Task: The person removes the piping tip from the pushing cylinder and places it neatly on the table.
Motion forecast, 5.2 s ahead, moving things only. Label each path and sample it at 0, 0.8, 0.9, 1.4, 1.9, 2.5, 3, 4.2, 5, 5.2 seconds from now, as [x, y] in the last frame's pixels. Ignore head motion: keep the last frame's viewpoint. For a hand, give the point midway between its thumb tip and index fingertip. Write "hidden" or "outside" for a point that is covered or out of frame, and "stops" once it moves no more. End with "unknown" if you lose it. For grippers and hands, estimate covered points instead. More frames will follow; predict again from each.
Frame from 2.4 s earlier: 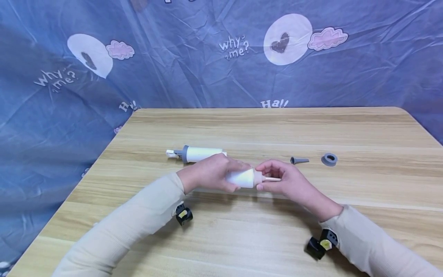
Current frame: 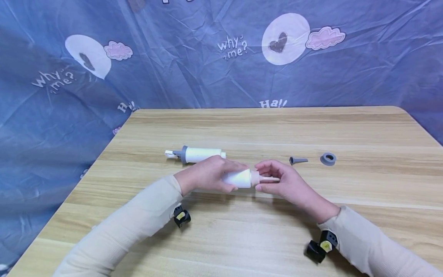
white piping cylinder with pink plunger: [230, 178] [230, 179] [230, 179] [230, 179] [231, 179] [230, 181] [230, 181] [225, 182] [208, 180] [204, 180]
left hand: [246, 179] [247, 180] [247, 180] [246, 180] [247, 181] [247, 182] [247, 182] [242, 182] [223, 180] [219, 180]

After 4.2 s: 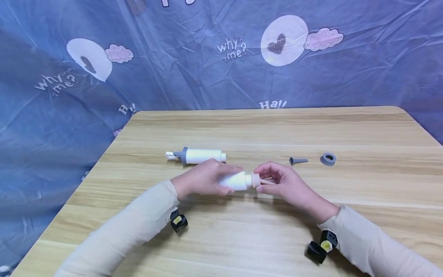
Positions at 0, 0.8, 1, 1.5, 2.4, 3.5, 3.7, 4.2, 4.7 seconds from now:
white piping cylinder with pink plunger: [226, 182] [208, 180] [205, 180] [200, 181] [201, 180] [202, 181] [194, 180] stops
left hand: [242, 182] [224, 181] [220, 181] [215, 182] [215, 183] [224, 177] [235, 171] [257, 175] [262, 176]

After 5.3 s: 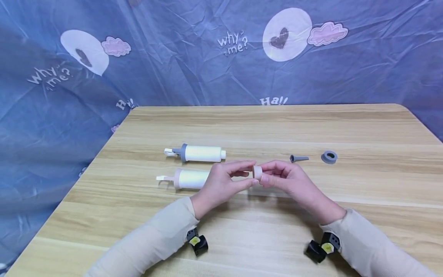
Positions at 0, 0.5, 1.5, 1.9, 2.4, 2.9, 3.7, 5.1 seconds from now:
pink coupler ring: [258, 172] [252, 167] [255, 171] [257, 172] [255, 172] [256, 171] [258, 171] [315, 172]
pink piping tip: [269, 173] [262, 171] [254, 171] [252, 172] [250, 173] [250, 171] [251, 171] [287, 171]
left hand: [262, 174] [255, 168] [258, 171] [259, 172] [259, 173] [258, 171] [262, 172] [297, 172]
right hand: [265, 175] [274, 174] [271, 173] [269, 174] [267, 175] [268, 171] [262, 172] [321, 169]

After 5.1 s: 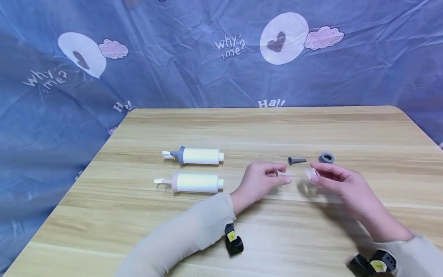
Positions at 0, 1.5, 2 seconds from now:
pink coupler ring: [312, 175] [335, 179] hidden
pink piping tip: [284, 174] [305, 184] hidden
left hand: [294, 175] [315, 185] unknown
right hand: [318, 172] [338, 178] unknown

